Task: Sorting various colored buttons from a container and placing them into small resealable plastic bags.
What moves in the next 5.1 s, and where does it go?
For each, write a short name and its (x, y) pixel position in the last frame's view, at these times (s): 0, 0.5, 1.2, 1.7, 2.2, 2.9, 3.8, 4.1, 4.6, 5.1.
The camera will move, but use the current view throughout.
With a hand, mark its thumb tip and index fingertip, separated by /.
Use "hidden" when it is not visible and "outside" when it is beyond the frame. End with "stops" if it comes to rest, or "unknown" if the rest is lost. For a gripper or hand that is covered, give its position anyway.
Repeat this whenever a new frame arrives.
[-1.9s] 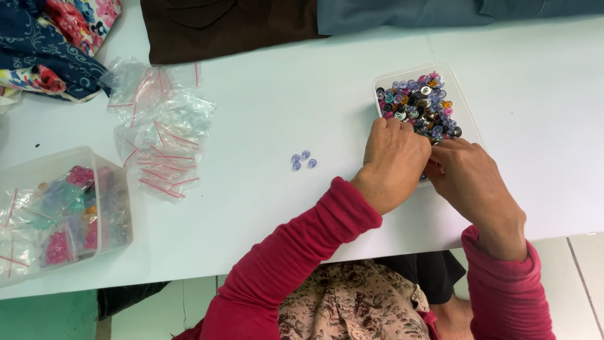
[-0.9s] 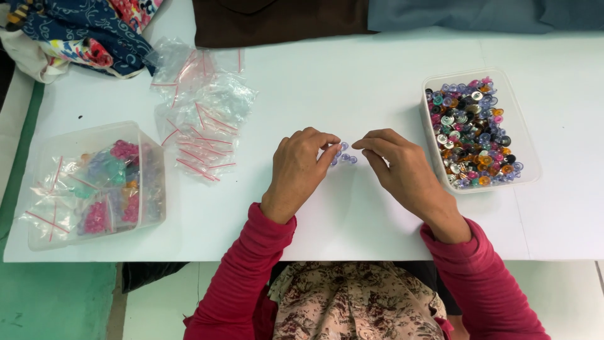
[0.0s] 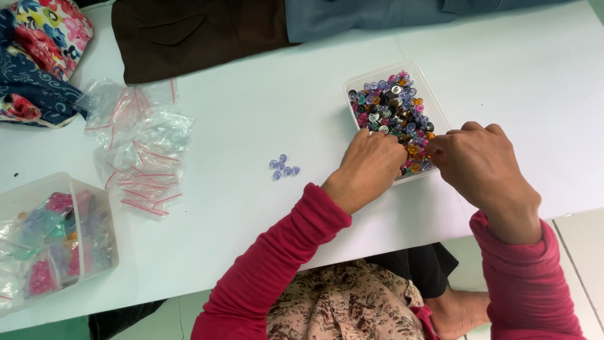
translucent purple button: hidden hidden (317, 173) (288, 174) (262, 175) (262, 175) (262, 175) hidden hidden hidden
translucent purple button: hidden hidden (339, 169) (282, 156) (282, 156) (282, 156) (282, 156) hidden hidden hidden
left hand: (393, 162)/(387, 173) (392, 161)/(392, 152) (313, 181)/(313, 170) (278, 164)/(275, 151) (401, 173)/(392, 177) (388, 157)/(385, 164) (390, 165)/(381, 160) (316, 175)/(308, 175) (252, 176)/(251, 172) (151, 171)/(140, 155)
right hand: (453, 154)/(448, 169) (427, 153)/(408, 151) (341, 173)/(331, 151) (303, 165)/(294, 158) (418, 162)/(409, 152) (429, 157)/(421, 163) (390, 150)/(382, 136) (316, 167)/(310, 151) (280, 162)/(273, 153) (188, 155)/(170, 146)

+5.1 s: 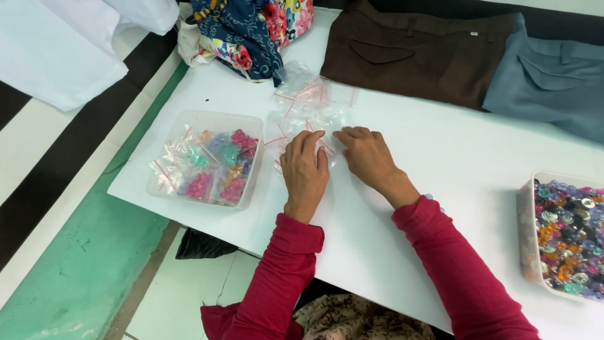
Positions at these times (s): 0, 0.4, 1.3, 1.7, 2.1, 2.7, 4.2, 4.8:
small clear zip bag with red seal: hidden (366, 166) (402, 173) (436, 158) (428, 166) (431, 169) (411, 166) (420, 177)
left hand: (321, 150)/(323, 134) (315, 153)/(317, 135) (409, 179)/(411, 155) (430, 157)/(426, 156) (430, 165)/(422, 165) (436, 169)/(424, 168) (420, 185)/(429, 147) (434, 189)/(441, 166)
right hand: (348, 152)/(338, 137) (360, 158)/(360, 152) (418, 180)/(410, 175) (451, 169)/(451, 154) (430, 178)/(434, 168) (427, 181)/(430, 180) (432, 205)/(432, 188) (456, 182)/(457, 168)

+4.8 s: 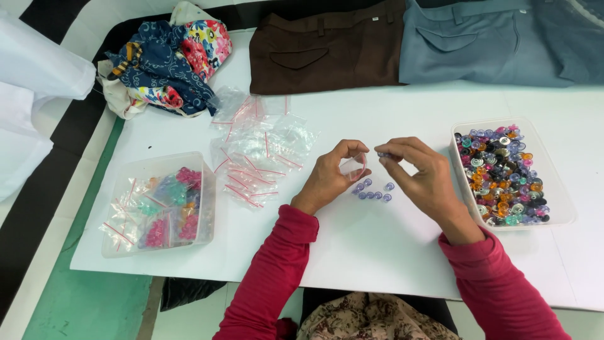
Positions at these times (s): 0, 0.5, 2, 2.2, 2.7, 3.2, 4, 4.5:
small clear zip bag with red seal: (353, 165) (360, 170) (343, 152) (325, 139) (349, 157) (329, 144) (356, 165) (339, 152)
translucent purple button: hidden hidden (363, 177) (367, 169) (378, 147) hidden hidden hidden
left hand: (369, 173)/(367, 150) (379, 188)/(378, 144) (367, 164)/(345, 114) (348, 147)/(319, 106) (373, 171)/(355, 123) (352, 151)/(323, 108) (378, 181)/(362, 131) (365, 162)/(339, 117)
right hand: (381, 162)/(377, 149) (376, 168)/(371, 160) (382, 155)/(377, 134) (367, 178)/(360, 167) (382, 151)/(379, 139) (388, 195)/(384, 175) (377, 161)/(378, 147) (370, 199)/(367, 192)

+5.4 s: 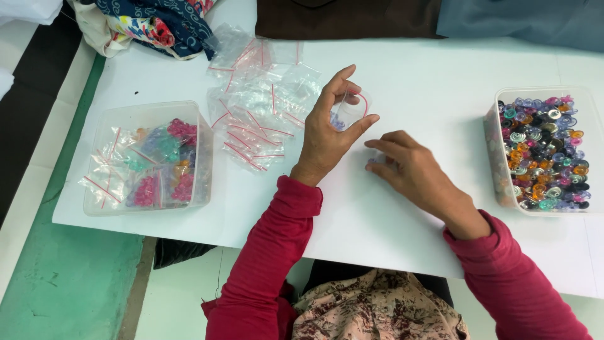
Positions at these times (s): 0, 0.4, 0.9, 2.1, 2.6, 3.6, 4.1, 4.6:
small clear zip bag with red seal: (350, 110) (366, 122) (365, 112) (401, 113) (399, 123) (389, 128) (395, 118) (395, 123)
left hand: (377, 118)/(349, 67) (391, 134)/(370, 78) (392, 121)/(363, 74) (383, 130)/(380, 115) (377, 124)/(374, 126) (379, 130)/(373, 133) (378, 124)/(378, 129) (378, 128)/(372, 133)
right hand: (371, 165)/(369, 144) (397, 143)/(393, 132) (412, 104)/(413, 86) (396, 121)/(393, 126) (394, 132)/(392, 130) (390, 138)/(388, 132) (386, 144)/(386, 136) (386, 141)/(387, 133)

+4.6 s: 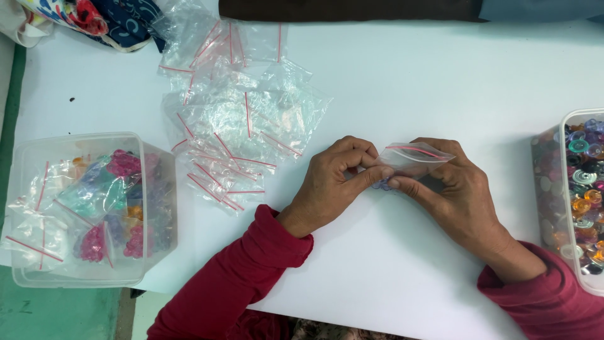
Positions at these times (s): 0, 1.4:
small clear zip bag with red seal: (410, 162) (397, 200)
left hand: (387, 171)/(379, 176) (398, 189)/(397, 176)
right hand: (396, 183)/(398, 169) (411, 184)/(409, 182)

